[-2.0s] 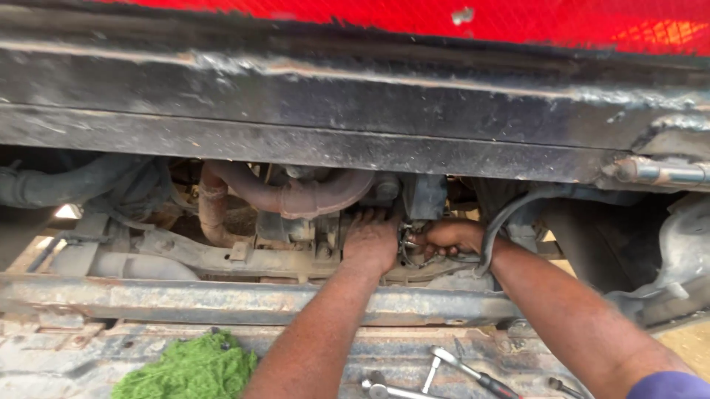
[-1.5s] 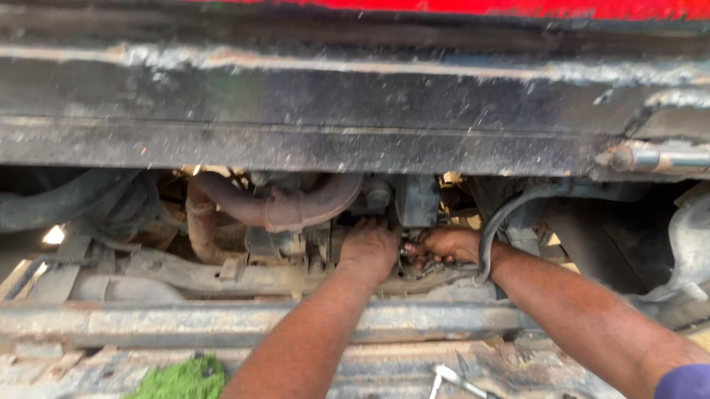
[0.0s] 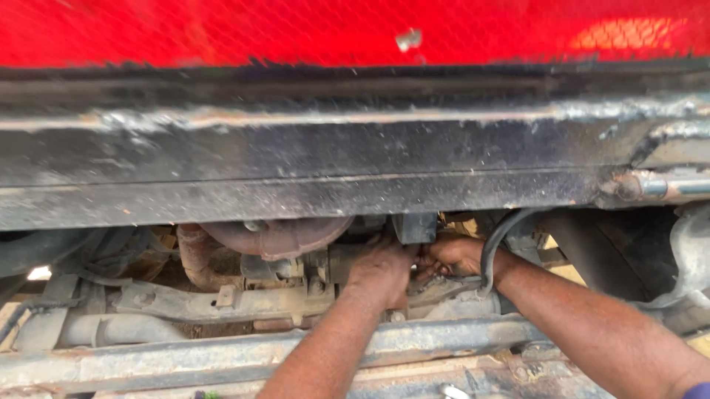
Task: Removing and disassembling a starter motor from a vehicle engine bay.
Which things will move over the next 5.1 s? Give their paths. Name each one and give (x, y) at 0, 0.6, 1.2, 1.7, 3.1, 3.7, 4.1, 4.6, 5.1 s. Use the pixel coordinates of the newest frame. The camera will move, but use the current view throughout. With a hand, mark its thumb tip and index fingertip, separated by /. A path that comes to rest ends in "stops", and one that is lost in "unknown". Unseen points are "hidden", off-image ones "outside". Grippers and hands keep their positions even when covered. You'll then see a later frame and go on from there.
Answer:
left hand: (401, 298)/(409, 251) (419, 261)/(414, 243) (422, 253)/(418, 231) (426, 257)/(420, 227) (424, 280)/(421, 228) (430, 255)/(424, 221) (422, 258)/(421, 232) (431, 267)/(421, 226) (426, 274)/(428, 231)
right hand: (422, 257)/(417, 259) (413, 262)/(416, 263) (422, 262)/(420, 261) (419, 267)/(415, 260) (418, 269)/(411, 268) (418, 268)/(413, 264) (426, 268)/(424, 268) stops

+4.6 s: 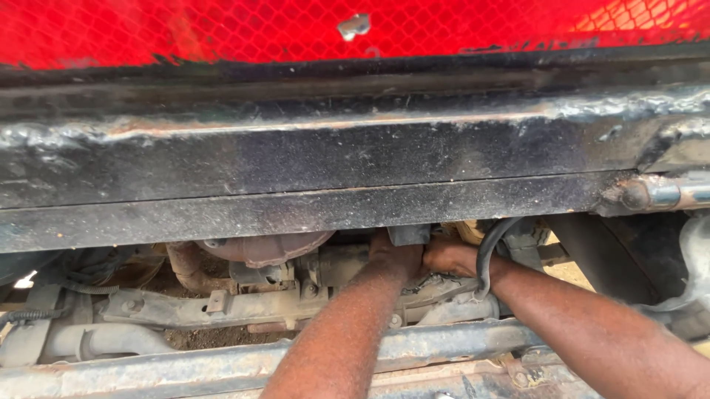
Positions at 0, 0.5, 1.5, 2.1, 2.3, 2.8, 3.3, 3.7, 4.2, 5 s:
left hand: (428, 268)/(417, 225) (422, 275)/(424, 230) (422, 254)/(422, 225) (428, 265)/(428, 251) (421, 268)/(422, 248) (430, 258)/(428, 246) (426, 260)/(425, 246) (431, 262)/(430, 249) (424, 257)/(424, 244) (419, 260)/(419, 247)
right hand: (428, 268)/(423, 269) (426, 266)/(421, 266) (430, 269)/(423, 266) (430, 270)/(424, 265) (433, 266)/(427, 261) (422, 263)/(417, 256) (424, 263)/(423, 257) (422, 267)/(423, 258) (423, 266)/(422, 260) (412, 268)/(411, 258)

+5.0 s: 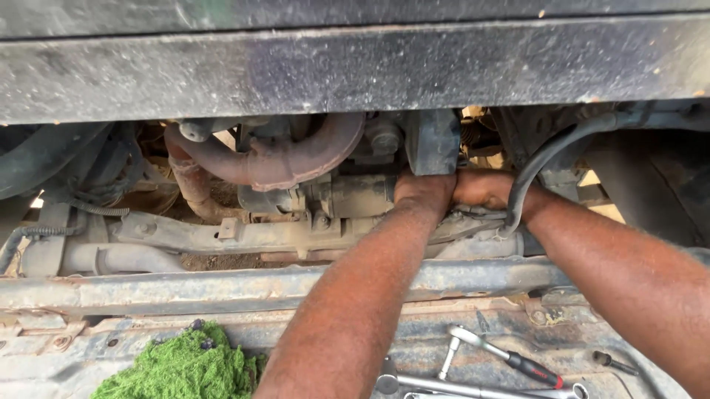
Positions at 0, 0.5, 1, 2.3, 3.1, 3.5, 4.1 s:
right hand: (432, 201)/(431, 191) (434, 198)/(435, 194) (434, 202)/(434, 201) (440, 206)/(439, 197) (437, 204)/(438, 198) (441, 201)/(442, 192) (440, 204)/(447, 194)

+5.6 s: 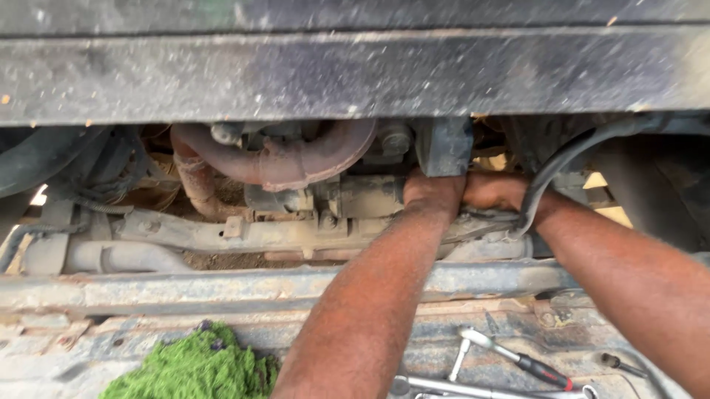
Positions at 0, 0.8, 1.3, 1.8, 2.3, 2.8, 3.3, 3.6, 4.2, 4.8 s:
left hand: (453, 182)/(451, 174) (451, 190)/(448, 180) (449, 192)/(447, 183) (449, 194)/(446, 185) (448, 195)/(446, 184) (453, 188)/(451, 177) (450, 192)/(448, 182) (450, 192)/(448, 181) (454, 189)/(455, 177) (447, 201)/(447, 191)

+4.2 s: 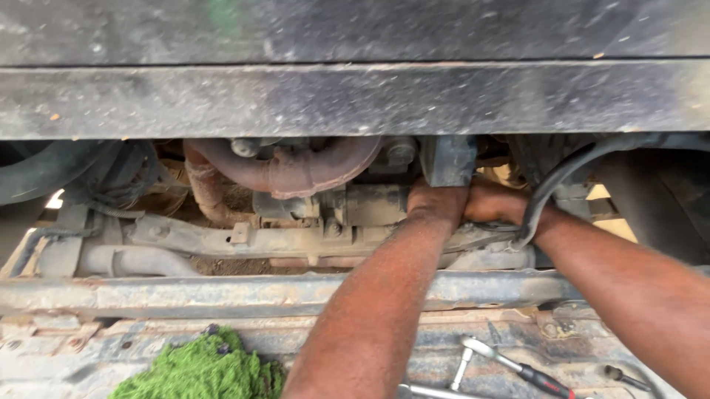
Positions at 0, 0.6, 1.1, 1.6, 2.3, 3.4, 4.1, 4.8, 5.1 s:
left hand: (458, 199)/(459, 187) (451, 211)/(451, 201) (457, 197)/(459, 188) (450, 212)/(452, 201) (453, 207)/(454, 195) (456, 199)/(457, 188) stops

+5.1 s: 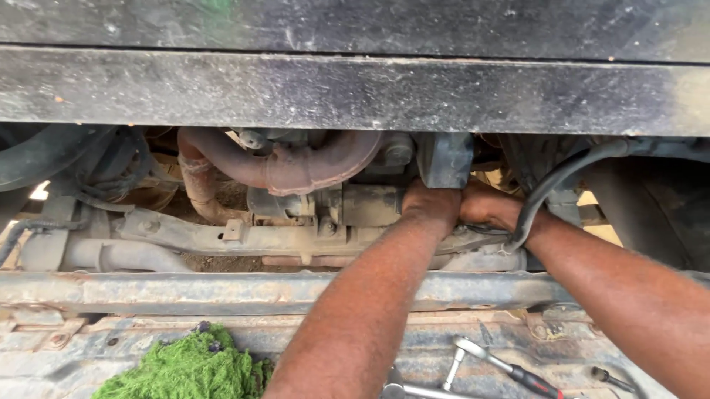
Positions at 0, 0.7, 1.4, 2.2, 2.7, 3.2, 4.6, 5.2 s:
chrome socket wrench with extension: hidden hidden (430, 220) (444, 215) (481, 207) (654, 302) hidden hidden
starter motor: (333, 205) (333, 205) (333, 205) (333, 205) (333, 205) (333, 205) (343, 201) (349, 204)
left hand: (450, 206)/(449, 195) (416, 238)/(434, 224) (327, 248)/(319, 239) (323, 250)/(305, 239) (317, 248)/(298, 236) (310, 242)/(299, 229) (330, 227)/(317, 216) (326, 243)/(327, 225)
right hand: (442, 219)/(443, 202) (440, 232)/(439, 216) (435, 225)/(436, 219) (455, 216)/(455, 211) (528, 206)/(523, 202) outside (393, 239)/(394, 185) (400, 237)/(400, 182)

